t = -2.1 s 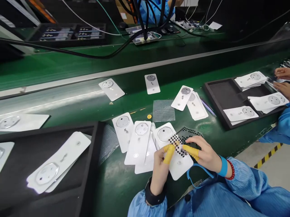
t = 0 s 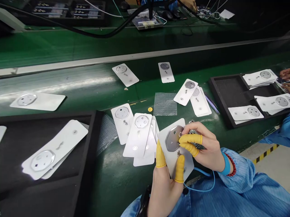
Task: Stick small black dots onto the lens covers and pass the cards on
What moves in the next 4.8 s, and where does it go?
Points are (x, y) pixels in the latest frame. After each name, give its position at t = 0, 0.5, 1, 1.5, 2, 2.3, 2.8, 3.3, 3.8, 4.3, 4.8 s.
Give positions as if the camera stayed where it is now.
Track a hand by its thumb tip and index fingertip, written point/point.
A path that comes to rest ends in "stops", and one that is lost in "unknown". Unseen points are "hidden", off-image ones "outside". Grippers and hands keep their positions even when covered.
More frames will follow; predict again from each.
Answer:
clear sheet of black dot stickers: (196, 135) (196, 135) (196, 135) (196, 135) (196, 135) (191, 132) (184, 136) (181, 136) (189, 130) stops
white phone back cover: (177, 149) (178, 150) (180, 152) (180, 154) (162, 158) (155, 154) (183, 152) (181, 152) (173, 154) (183, 153) (186, 153)
left hand: (181, 160)/(162, 136) (179, 165)/(165, 143) unknown
right hand: (182, 142)/(179, 144) (182, 144)/(187, 139) (185, 156)/(192, 131) (180, 149)/(190, 132) (191, 136)/(186, 121) (194, 139)/(189, 135) (187, 143)/(182, 139) (181, 143)/(178, 141) (193, 130)/(192, 130) (185, 146)/(181, 148) (181, 144)/(184, 125)

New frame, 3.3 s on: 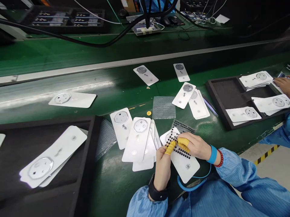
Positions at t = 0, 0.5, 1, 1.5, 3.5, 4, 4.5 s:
clear sheet of black dot stickers: (180, 139) (188, 133) stops
white phone back cover: (180, 156) (172, 157) (182, 157) (185, 157) hidden hidden hidden
white phone back cover: (181, 72) (181, 72) (181, 72) (181, 72) hidden (195, 75) (206, 90)
left hand: (172, 146)/(170, 147) (172, 150)/(147, 136) (182, 159)/(173, 144) (184, 162)/(177, 145) unknown
right hand: (180, 146)/(177, 144) (192, 133)/(190, 134) (183, 150)/(178, 151) (179, 148)/(182, 129) unknown

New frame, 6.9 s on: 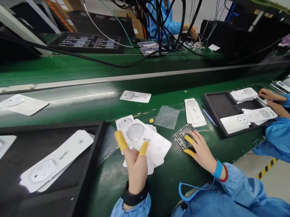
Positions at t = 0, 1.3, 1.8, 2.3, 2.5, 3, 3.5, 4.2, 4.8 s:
clear sheet of black dot stickers: (185, 138) (187, 145) (183, 141) (182, 127) (182, 127) (182, 127) (182, 127) (182, 127) (180, 136)
white phone back cover: (147, 140) (179, 159) (169, 156) (176, 162) (178, 162) (182, 166) (180, 164) (176, 167) (147, 164)
left hand: (148, 139)/(137, 128) (177, 148)/(177, 152) (173, 148)/(171, 148) (178, 159)/(172, 144) (180, 169)/(175, 153) (181, 174)/(178, 160) (183, 157)/(176, 147) (182, 157)/(174, 148) (148, 151)/(121, 140)
right hand: (185, 150)/(184, 138) (184, 154)/(183, 158) (185, 143)/(183, 144) (179, 149)/(176, 150) (182, 153)/(180, 153) (183, 157)/(189, 136) (185, 148)/(185, 135) (180, 151)/(182, 139) (183, 143)/(180, 132)

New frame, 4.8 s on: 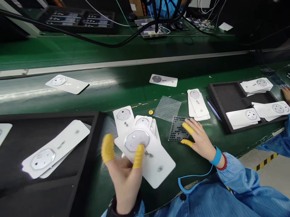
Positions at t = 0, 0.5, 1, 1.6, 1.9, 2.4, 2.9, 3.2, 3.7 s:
clear sheet of black dot stickers: (180, 130) (176, 142) (178, 147) (181, 136) (186, 137) stops
white phone back cover: (146, 155) (178, 153) (183, 156) (178, 147) (164, 149) (180, 152) (182, 156) (182, 156) (180, 164)
left hand: (144, 146)/(114, 132) (179, 145)/(179, 142) (176, 143)/(173, 150) (170, 138)/(169, 138) (159, 147)/(137, 131) (178, 157)/(180, 154) (176, 160)/(179, 158) (176, 155)/(177, 162) (174, 155)/(172, 162)
right hand: (183, 137)/(181, 126) (190, 157)/(180, 153) (180, 146)/(175, 149) (184, 138)/(180, 139) (191, 133)/(188, 133) (180, 145)/(178, 147) (179, 149)/(183, 126) (181, 148)/(181, 131) (177, 154)/(175, 138)

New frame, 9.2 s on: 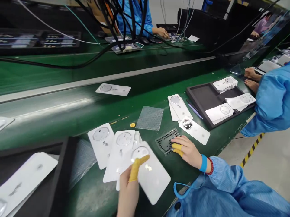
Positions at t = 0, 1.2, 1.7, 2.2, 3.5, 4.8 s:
clear sheet of black dot stickers: (168, 142) hidden (168, 145) (161, 133) (161, 133) (169, 141)
white phone back cover: hidden hidden (154, 163) (158, 164) (159, 168) hidden

